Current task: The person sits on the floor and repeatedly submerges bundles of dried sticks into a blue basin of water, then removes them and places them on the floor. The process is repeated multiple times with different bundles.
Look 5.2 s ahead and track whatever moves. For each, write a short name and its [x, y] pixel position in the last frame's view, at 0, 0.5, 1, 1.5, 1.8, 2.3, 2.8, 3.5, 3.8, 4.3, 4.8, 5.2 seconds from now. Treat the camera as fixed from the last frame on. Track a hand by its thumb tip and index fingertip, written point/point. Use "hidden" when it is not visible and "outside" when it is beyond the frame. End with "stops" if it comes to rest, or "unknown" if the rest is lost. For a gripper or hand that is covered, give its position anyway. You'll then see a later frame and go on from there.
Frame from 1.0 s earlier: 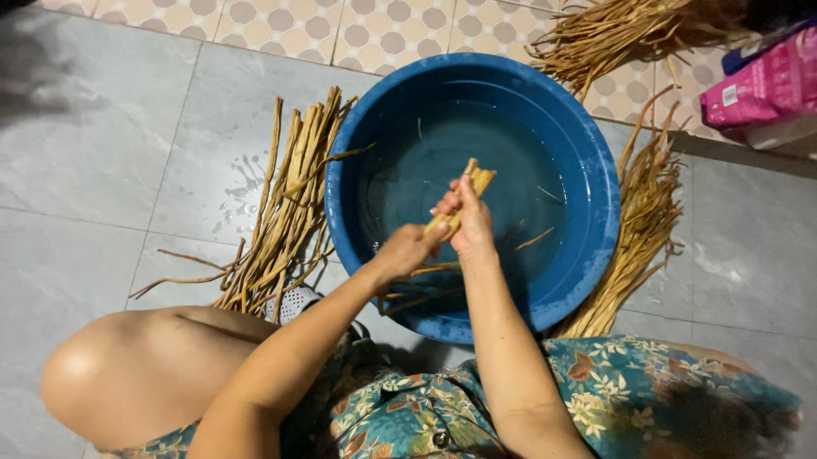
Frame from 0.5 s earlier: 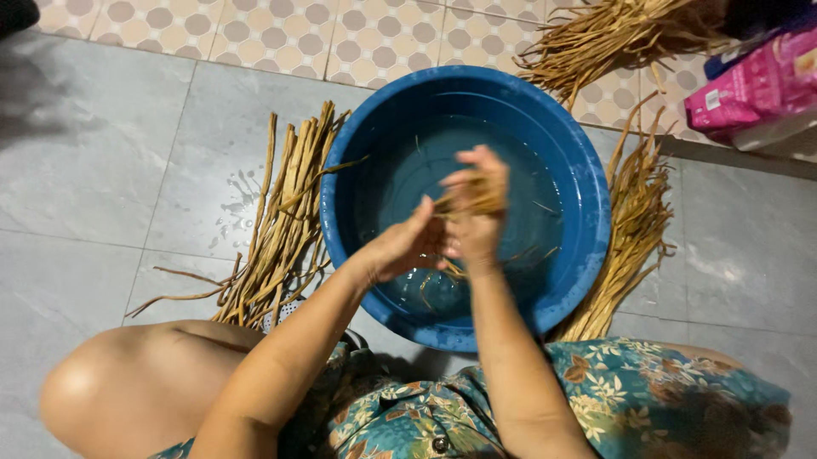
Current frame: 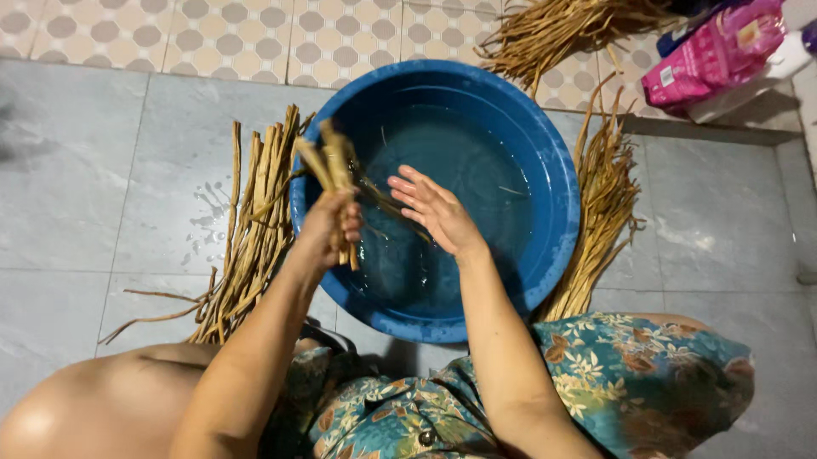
bundle of dried sticks: [334, 172] [465, 245] [400, 193] [447, 202] [420, 213] [465, 183] hidden hidden hidden hidden hidden hidden
thin bent dark stick: [291, 176] [291, 176] [291, 176] [291, 176] [291, 176] [291, 176] [291, 176] [291, 176] [291, 176] [155, 238] [185, 244] [185, 244]
left hand: [350, 195]/[357, 200] [445, 292]/[438, 303] [405, 245]/[401, 246] [405, 255]/[397, 261] [421, 253]/[412, 251] [377, 190]/[387, 192] [370, 195]/[356, 194] [301, 127]/[298, 113] [268, 200]/[263, 168] [181, 229]/[202, 219] [297, 226]/[251, 208] [260, 214]/[250, 211]
right hand: [409, 196]/[391, 178] [474, 178]/[466, 181] [373, 253]/[367, 251] [414, 248]/[411, 252] [375, 282]/[374, 289] [540, 198]/[521, 194] unknown

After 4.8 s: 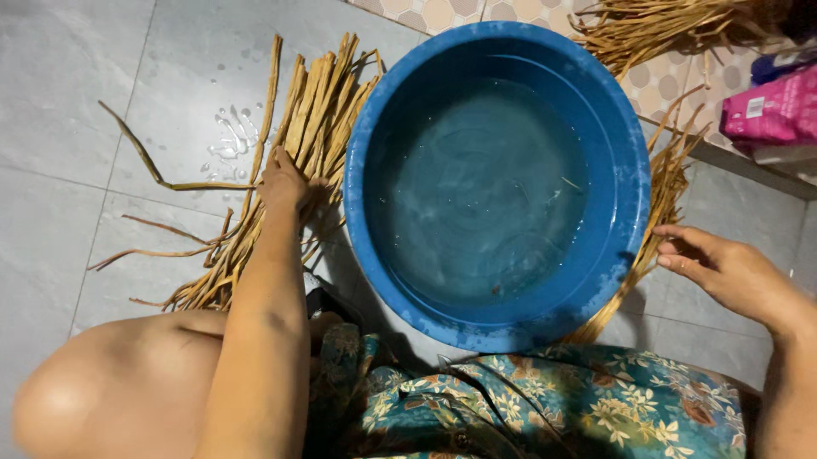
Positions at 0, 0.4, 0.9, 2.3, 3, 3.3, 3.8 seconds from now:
bundle of dried sticks: hidden [284, 148] [254, 133] [463, 151] [443, 147] [440, 160] [443, 165]
left hand: [325, 177]/[276, 143] [288, 155]/[274, 147] [266, 131]/[258, 127] [414, 216]/[408, 195] [436, 227]/[420, 217] [439, 231]/[429, 230] [438, 249]/[429, 236]
right hand: [659, 259]/[664, 235] [658, 261]/[661, 239] [653, 264]/[654, 236] [493, 216]/[526, 190] [441, 239]/[441, 237] [421, 245]/[420, 242] [419, 262]/[419, 264]

